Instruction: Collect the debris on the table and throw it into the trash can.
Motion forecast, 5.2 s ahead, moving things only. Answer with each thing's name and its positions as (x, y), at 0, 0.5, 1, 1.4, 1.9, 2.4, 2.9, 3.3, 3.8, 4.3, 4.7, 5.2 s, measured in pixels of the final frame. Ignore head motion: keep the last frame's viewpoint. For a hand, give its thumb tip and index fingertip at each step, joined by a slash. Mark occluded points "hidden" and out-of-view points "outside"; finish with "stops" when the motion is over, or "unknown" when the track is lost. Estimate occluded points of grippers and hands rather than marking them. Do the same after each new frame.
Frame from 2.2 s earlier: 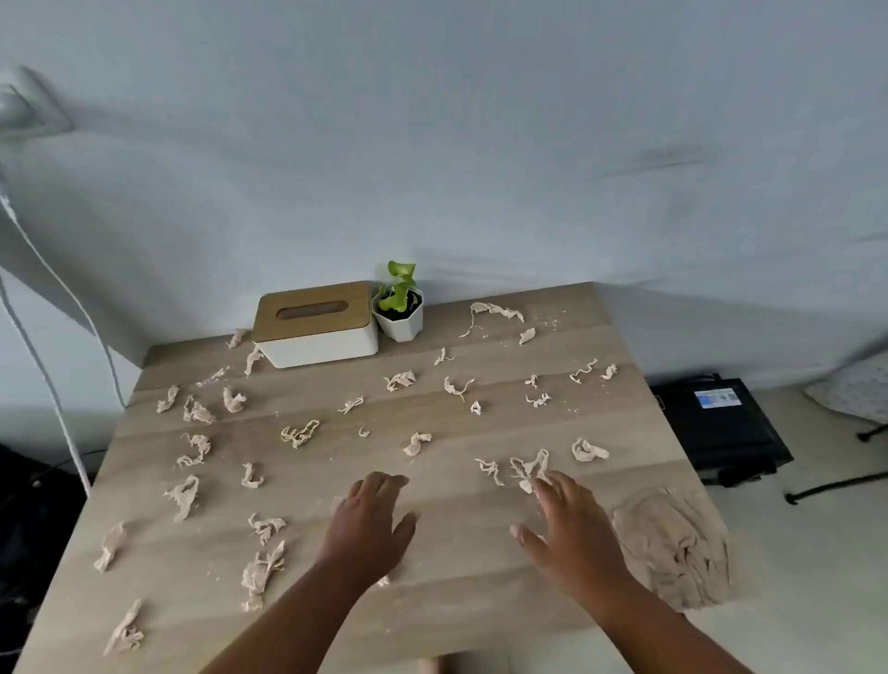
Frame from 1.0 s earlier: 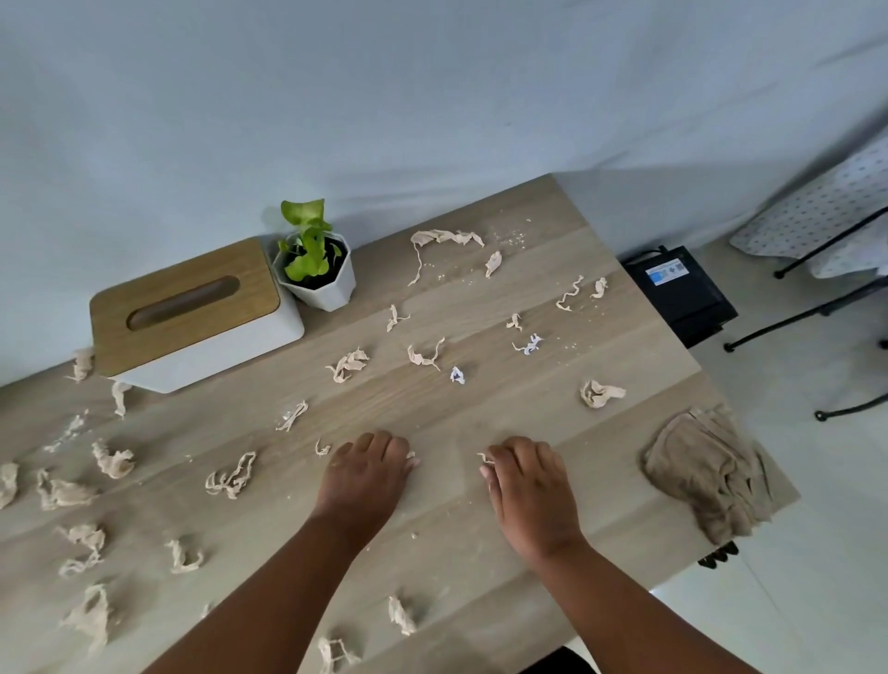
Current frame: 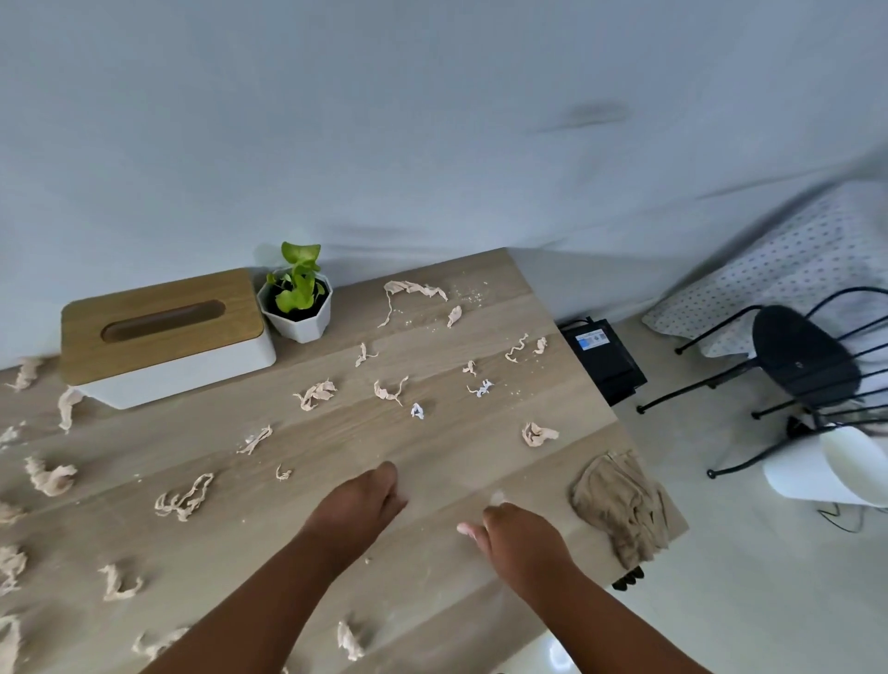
wavy beige paper strand: (516, 349) (516, 349) (516, 349) (516, 349) (516, 349) (516, 349) (516, 349) (516, 349) (516, 349) (516, 349) (516, 349) (499, 342)
left hand: (405, 496)/(384, 496) (416, 463)/(400, 475) (428, 432)/(416, 419) (435, 409)/(417, 407) (400, 420)/(402, 412) (404, 397)/(386, 383) (397, 393)/(381, 400) (391, 398)/(380, 404) (410, 388)/(400, 401) (410, 385)/(417, 386) (406, 374)/(408, 379) (418, 329)/(415, 330)
right hand: (456, 525)/(491, 529) (517, 494)/(533, 502) (538, 444)/(551, 434) (525, 438)/(543, 426) (526, 431)/(525, 412) (483, 399)/(478, 362) (475, 375)/(481, 369) (480, 386)/(489, 379) (518, 376)/(521, 377) (568, 356)/(561, 354) (501, 354)/(529, 343) (527, 383)/(515, 347)

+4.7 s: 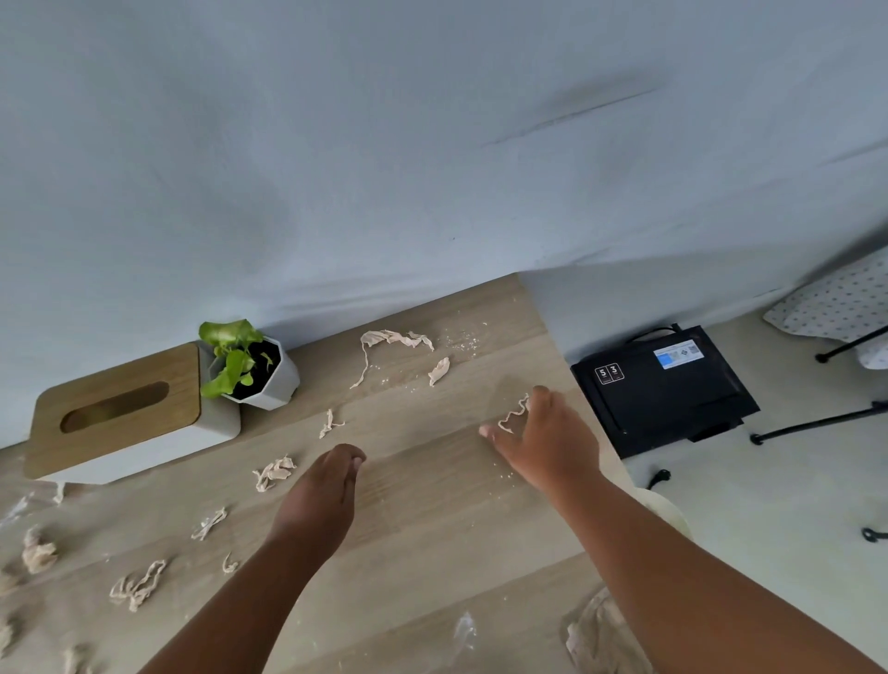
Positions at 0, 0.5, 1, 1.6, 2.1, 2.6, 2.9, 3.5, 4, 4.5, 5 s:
wavy beige paper strand: (513, 414) (495, 402) (494, 418) hidden hidden hidden hidden hidden hidden hidden hidden
long beige paper strip: (391, 338) (391, 338) (404, 338) (366, 381) (329, 423) (286, 489) hidden hidden hidden hidden hidden
left hand: (354, 462)/(361, 464) (377, 401)/(377, 400) (399, 342)/(390, 327) (365, 351)/(353, 365) (302, 450)/(314, 439) (273, 507)/(277, 500) (279, 494)/(293, 487) (315, 438)/(318, 436) (337, 423)/(325, 418) (324, 436)/(315, 438) (315, 494)/(313, 504)
right hand: (486, 428)/(532, 406) (529, 458)/(512, 413) (517, 441)/(512, 421) (494, 411)/(511, 416) (499, 407)/(485, 399) (442, 395)/(467, 405) (453, 376)/(446, 377) (436, 379)/(437, 371) (401, 358)/(410, 344) (425, 364)/(415, 358) (403, 416)/(415, 417)

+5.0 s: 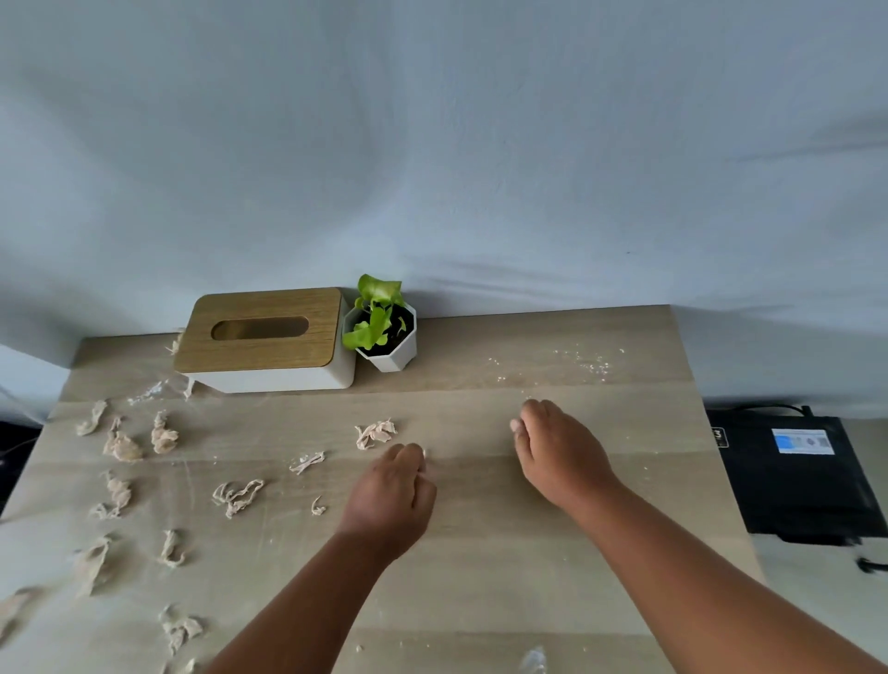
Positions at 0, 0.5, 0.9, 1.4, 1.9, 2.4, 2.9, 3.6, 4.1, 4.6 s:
narrow beige paper scrap: (307, 461) (307, 461) (307, 461) (307, 461) (307, 461) (321, 457) (308, 467) (311, 490) (322, 496) hidden
tiny beige paper curl: (318, 507) (318, 507) (318, 507) (313, 514) (300, 481) hidden hidden hidden hidden hidden
left hand: (419, 473)/(416, 482) (342, 536)/(335, 538) (286, 543)/(293, 544) (318, 514)/(307, 505) (283, 493)/(281, 484) (304, 464)/(300, 457) (293, 468)/(288, 463) (317, 508)/(300, 483) (313, 495)/(309, 492) (261, 607)/(277, 592)
right hand: (520, 423)/(530, 428) (476, 499)/(499, 503) (432, 509)/(470, 516) (390, 503)/(424, 500) (353, 465)/(399, 429) (350, 437)/(382, 427) (386, 459)/(395, 454) (410, 553)/(418, 567) (419, 642)/(429, 645) outside

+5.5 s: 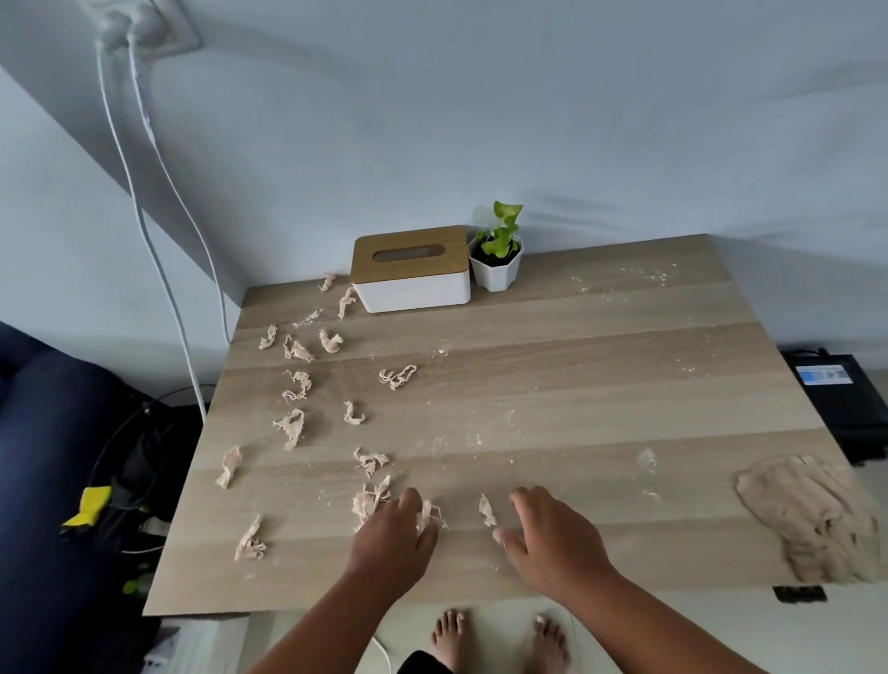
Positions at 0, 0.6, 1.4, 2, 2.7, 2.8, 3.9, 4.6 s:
stringy beige paper scrap: (429, 516) (439, 511) (441, 482) (547, 533) outside outside outside outside
left hand: (437, 513)/(417, 510) (424, 516)/(426, 506) (443, 460)/(441, 477) (534, 516)/(559, 515) (876, 650)/outside outside outside outside
right hand: (496, 528)/(512, 497) (479, 506)/(488, 513) (581, 541)/(566, 530) (731, 637)/(719, 626) outside outside outside outside

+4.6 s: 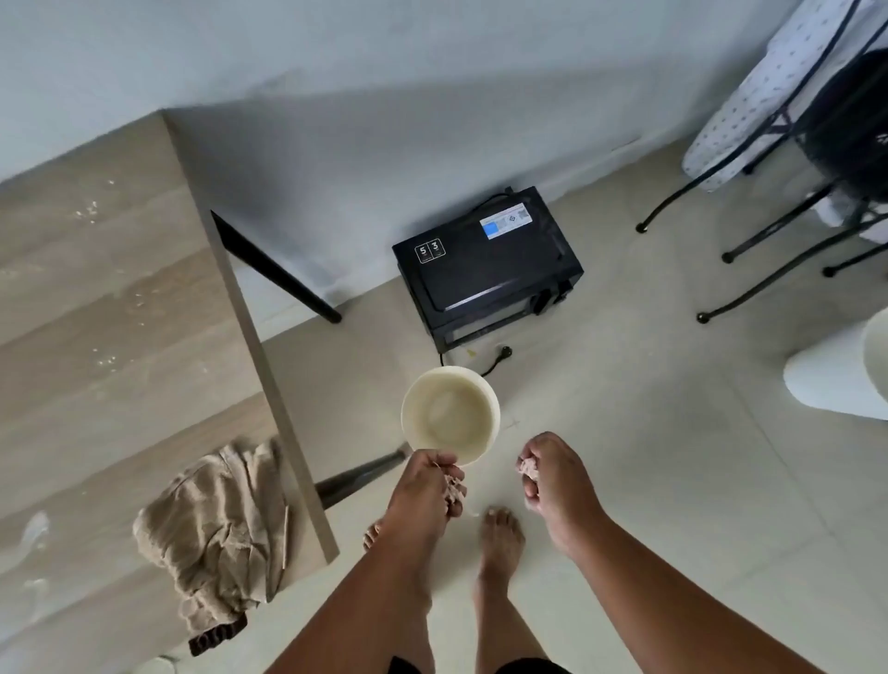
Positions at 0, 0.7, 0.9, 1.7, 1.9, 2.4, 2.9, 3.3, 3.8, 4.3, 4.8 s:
stringy beige paper scrap: (454, 491) (454, 451) (445, 449) (443, 437) (448, 425) (448, 415) hidden hidden hidden hidden hidden
wad of beige paper scraps: (529, 468) (492, 444) (484, 439) (472, 432) (466, 418) (465, 420) hidden hidden hidden hidden hidden
left hand: (434, 488)/(455, 466) (450, 450)/(441, 432) (441, 447)/(437, 433) (435, 433)/(433, 424) (434, 433)/(430, 426) (444, 437)/(441, 427) (440, 459)/(441, 441) (245, 567)/(247, 545) outside outside outside
right hand: (533, 463)/(524, 462) (497, 442)/(496, 438) (487, 435)/(483, 434) (475, 420)/(473, 417) (478, 417)/(475, 412) (485, 424)/(481, 416) (475, 439)/(468, 431) (331, 504)/(320, 497) outside outside outside

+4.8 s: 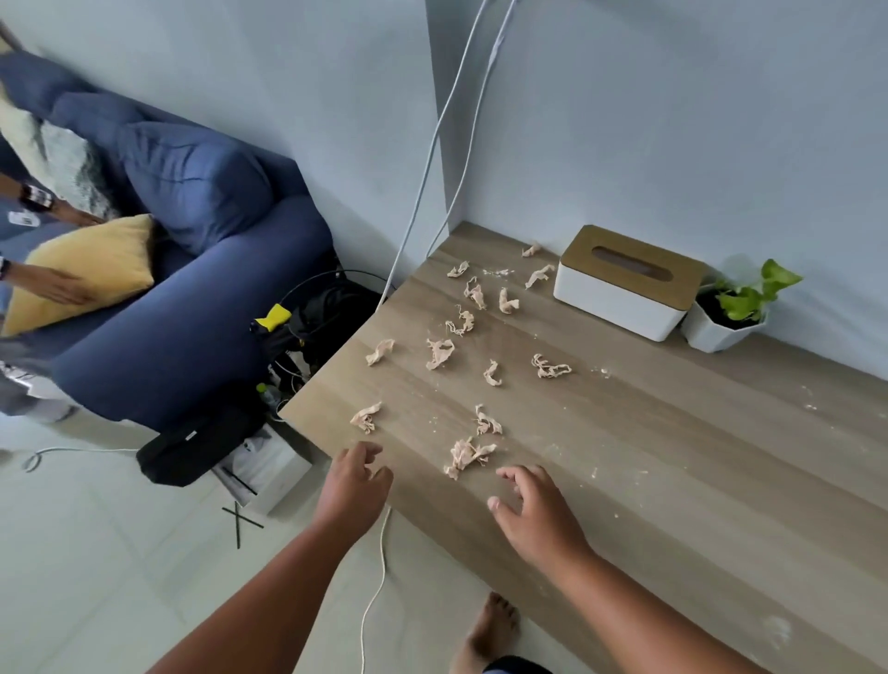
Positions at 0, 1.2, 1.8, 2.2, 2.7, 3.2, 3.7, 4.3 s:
large beige paper scrap: (468, 456) (495, 431) hidden hidden hidden hidden hidden hidden
twisted beige paper scrap: (366, 417) (385, 397) hidden hidden hidden hidden hidden hidden
left hand: (388, 468)/(384, 450) (382, 394)/(384, 405) (376, 348)/(383, 353) (391, 348)/(382, 334) (383, 346)/(374, 350) (398, 339)/(390, 345) (420, 335)/(428, 339) (443, 351)/(435, 339)
right hand: (491, 501)/(497, 476) (498, 426)/(494, 429) (517, 409)/(512, 408) (488, 421)/(502, 419) (479, 443)/(484, 429) (497, 421)/(499, 426) (527, 440)/(517, 417) (541, 381)/(545, 388)

